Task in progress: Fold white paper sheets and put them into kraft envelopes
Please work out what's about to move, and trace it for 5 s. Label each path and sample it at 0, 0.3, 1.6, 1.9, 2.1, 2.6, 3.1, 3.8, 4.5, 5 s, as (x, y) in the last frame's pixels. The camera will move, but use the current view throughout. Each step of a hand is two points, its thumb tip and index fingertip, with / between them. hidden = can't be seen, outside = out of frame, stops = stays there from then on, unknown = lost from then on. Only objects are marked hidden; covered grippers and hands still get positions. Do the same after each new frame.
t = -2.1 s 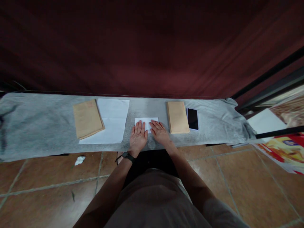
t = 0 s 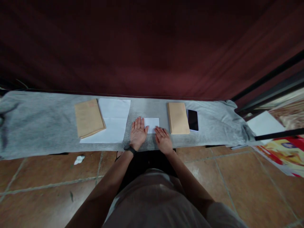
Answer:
left hand: (147, 127)/(142, 119) (147, 127)/(142, 119) (157, 125)/(157, 118) (152, 128)/(150, 120) (148, 129)/(146, 121) (150, 131)/(145, 121) (149, 131)/(145, 121) (141, 131)/(142, 122) stops
right hand: (156, 136)/(154, 130) (155, 141)/(155, 133) (155, 140)/(155, 133) (155, 140)/(155, 132) (155, 138)/(155, 130) (154, 130)/(155, 122) (154, 126)/(155, 119) (157, 125)/(155, 118) (151, 131)/(152, 123) (153, 130)/(155, 122)

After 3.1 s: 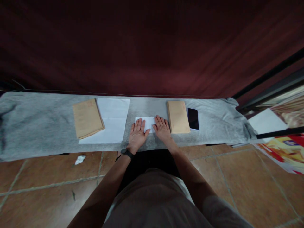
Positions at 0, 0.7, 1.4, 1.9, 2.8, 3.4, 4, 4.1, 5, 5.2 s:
folded white paper: (147, 125) (147, 125) (147, 125) (147, 125) (147, 129) (148, 129) (153, 122) (153, 124) (150, 125) (150, 124)
left hand: (148, 130)/(144, 120) (141, 130)/(142, 122) (140, 131)/(142, 122) (140, 129)/(140, 121) (141, 130)/(137, 125) (143, 129)/(141, 125) (148, 128)/(145, 123) unknown
right hand: (154, 126)/(154, 118) (157, 124)/(155, 118) (151, 130)/(152, 122) (153, 130)/(155, 121) (153, 131)/(154, 123) (148, 141)/(147, 128) (157, 125)/(151, 124) (156, 126)/(152, 125) (159, 130)/(159, 123) (154, 132)/(153, 125)

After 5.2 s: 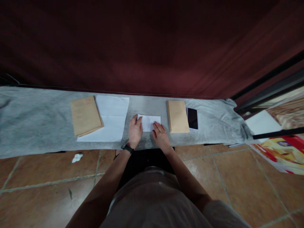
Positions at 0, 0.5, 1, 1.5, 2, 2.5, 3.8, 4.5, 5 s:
left hand: (141, 124)/(142, 117) (148, 135)/(150, 126) (148, 137)/(145, 127) (147, 137)/(143, 127) (150, 134)/(149, 125) (151, 128)/(151, 120) (148, 126)/(149, 118) (148, 124)/(145, 116) (148, 125)/(144, 116)
right hand: (154, 131)/(153, 124) (150, 134)/(150, 126) (152, 136)/(155, 126) (154, 135)/(156, 126) (155, 135)/(156, 126) (155, 134)/(156, 126) (150, 124)/(151, 117) (152, 125)/(154, 118) (156, 129)/(159, 121)

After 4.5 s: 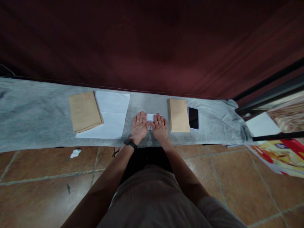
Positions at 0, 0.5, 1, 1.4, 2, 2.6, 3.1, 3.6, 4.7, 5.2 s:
right hand: (152, 124)/(154, 116) (156, 128)/(160, 119) (153, 133)/(155, 124) (153, 136)/(156, 126) (154, 136)/(157, 127) (154, 136)/(157, 127) (154, 134)/(155, 126) (154, 134)/(158, 124) (155, 127)/(160, 121) (148, 126)/(149, 118)

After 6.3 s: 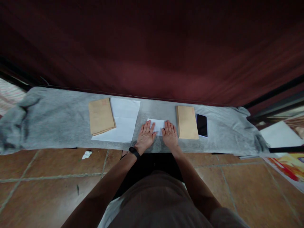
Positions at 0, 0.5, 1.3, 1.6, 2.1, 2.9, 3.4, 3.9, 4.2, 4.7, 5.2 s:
left hand: (155, 133)/(154, 124) (155, 134)/(153, 124) (152, 137)/(148, 127) (155, 132)/(152, 123) (155, 129)/(152, 121) (151, 131)/(149, 122) (150, 133)/(147, 124) (151, 136)/(151, 126) (155, 141)/(155, 131) (154, 145)/(152, 136) unknown
right hand: (163, 130)/(166, 122) (163, 131)/(165, 123) (162, 134)/(165, 126) (162, 134)/(166, 126) (162, 134)/(166, 126) (158, 130)/(160, 122) (162, 130)/(165, 122) (162, 130)/(165, 122) (162, 130)/(165, 122) (148, 131)/(146, 125) (148, 126)/(148, 120)

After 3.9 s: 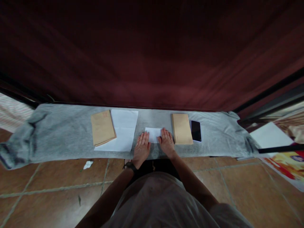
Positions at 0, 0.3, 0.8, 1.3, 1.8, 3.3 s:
left hand: (149, 143)/(149, 134) (154, 148)/(153, 139) (153, 152)/(151, 144) unknown
right hand: (159, 138)/(162, 130) (159, 137)/(162, 130) (146, 139)/(144, 134) (147, 134)/(146, 128) (156, 144)/(157, 135) (152, 145)/(152, 138)

